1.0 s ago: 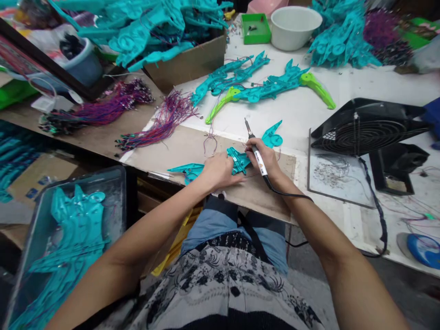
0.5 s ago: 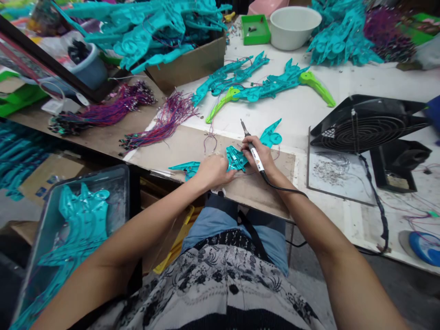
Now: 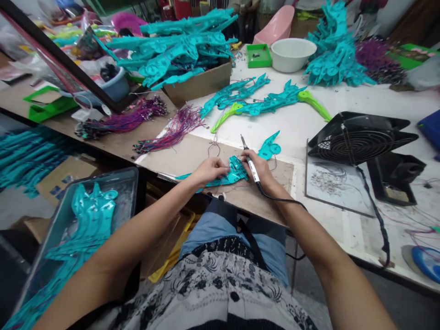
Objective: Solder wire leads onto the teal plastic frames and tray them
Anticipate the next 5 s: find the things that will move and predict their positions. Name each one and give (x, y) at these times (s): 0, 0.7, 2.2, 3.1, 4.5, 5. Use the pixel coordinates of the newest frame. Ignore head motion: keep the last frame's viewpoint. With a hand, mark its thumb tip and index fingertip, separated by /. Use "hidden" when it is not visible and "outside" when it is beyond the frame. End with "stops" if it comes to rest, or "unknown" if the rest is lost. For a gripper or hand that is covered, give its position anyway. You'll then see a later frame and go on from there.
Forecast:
left hand: (230, 171)/(224, 170) (225, 163)/(222, 166) (224, 161)/(220, 165) (231, 171)/(228, 166) (231, 171)/(229, 170) (231, 177)/(227, 180)

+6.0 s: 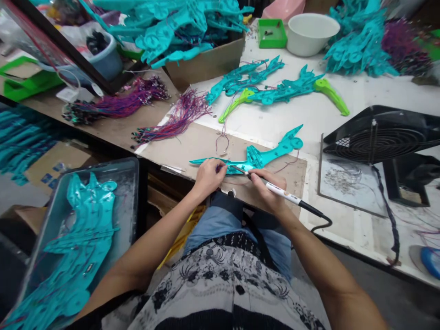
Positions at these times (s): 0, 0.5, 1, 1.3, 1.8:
white-handled soldering iron: (274, 188) (269, 190) (271, 194) (280, 195) (280, 196)
left hand: (225, 166)/(225, 169) (225, 164)/(225, 167) (223, 163)/(224, 166) (230, 174)/(227, 174) (232, 174)/(229, 174)
right hand: (252, 175)/(247, 175) (247, 176)/(241, 178) (250, 180)/(244, 180) (260, 181)/(254, 181) (259, 181)/(253, 181)

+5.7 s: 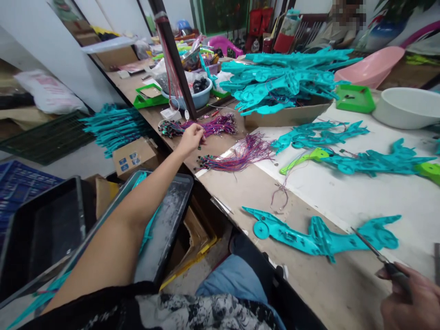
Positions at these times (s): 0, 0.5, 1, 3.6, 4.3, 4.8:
white-handled soldering iron: hidden (426, 308) outside outside outside outside
red and purple wire lead: (208, 129) (247, 87) (256, 55) (266, 75) (425, 296) (342, 264)
left hand: (206, 133)/(206, 135) (248, 53)/(253, 58) outside (278, 16)/(269, 24) (436, 255)/(393, 235) (336, 268)/(310, 253)

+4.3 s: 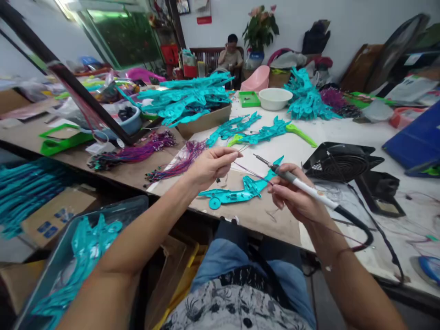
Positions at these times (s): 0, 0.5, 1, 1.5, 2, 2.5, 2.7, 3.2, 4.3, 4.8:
white-handled soldering iron: (302, 186) (285, 194) (315, 177) (313, 186) (261, 171) (274, 202) (270, 203) (267, 209) (381, 237) (379, 240)
teal plastic frame: (250, 189) (250, 189) (250, 189) (250, 189) (250, 189) (250, 189) (250, 189) (257, 192) (271, 188) (271, 188)
red and purple wire lead: (256, 175) (239, 186) (266, 171) (250, 181) (244, 177) (255, 180) (253, 182) (248, 181) (262, 173) (260, 175)
left hand: (241, 154)/(239, 157) (227, 186)/(225, 190) (252, 169)/(247, 175) (219, 189)/(219, 190) (233, 195)/(231, 198) (246, 201)/(247, 203) (246, 203)/(248, 205) (237, 201)/(236, 204) (252, 194)/(246, 195) (245, 193)/(242, 195)
right hand: (271, 189)/(279, 173) (260, 189)/(264, 185) (290, 171)/(296, 166) (282, 182)/(289, 175) (255, 169)/(255, 170) (256, 196)/(262, 193) (252, 195)/(259, 193) (256, 200)/(254, 196) (362, 212)/(354, 210) (360, 214)/(351, 212)

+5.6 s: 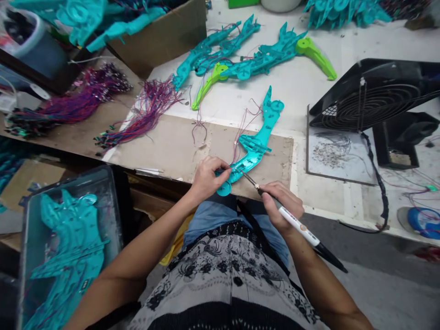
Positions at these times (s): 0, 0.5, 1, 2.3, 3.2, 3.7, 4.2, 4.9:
white-handled soldering iron: (288, 215) (296, 211) (294, 211) (271, 182) (290, 215) (285, 215) (282, 214) (293, 213)
left hand: (229, 170)/(228, 173) (237, 166)/(238, 168) (239, 167)/(240, 168) (240, 167)/(240, 168) (232, 172)/(231, 174) stops
right hand: (265, 195)/(259, 190) (272, 189)/(267, 184) (270, 190)/(265, 185) (254, 170)/(255, 157) (262, 190)/(258, 185) (260, 192)/(254, 188) (256, 191)/(250, 186) (263, 189)/(258, 185)

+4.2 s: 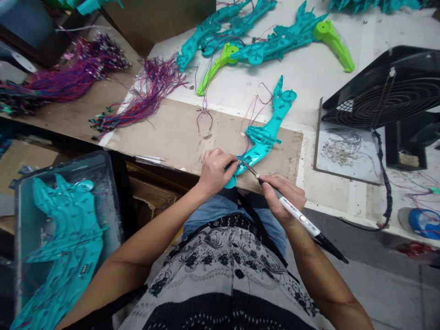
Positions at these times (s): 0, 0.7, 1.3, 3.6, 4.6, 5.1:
white-handled soldering iron: (291, 209) (303, 209) (327, 198) (314, 181) (313, 175) (321, 180)
teal plastic frame: (262, 139) (261, 140) (267, 139) (25, 244) (33, 202) (33, 202)
teal plastic frame: (282, 38) (282, 38) (282, 38) (282, 38) (285, 7) (272, 140)
left hand: (237, 162)/(237, 164) (237, 162)/(237, 164) (236, 159)/(236, 158) (102, 202)/(103, 194) (256, 55)/(250, 35) (234, 164)/(235, 150)
right hand: (264, 185)/(258, 180) (272, 183)/(267, 178) (302, 170)/(297, 159) (298, 158)/(296, 149) (303, 163)/(301, 151) (300, 160)/(301, 150)

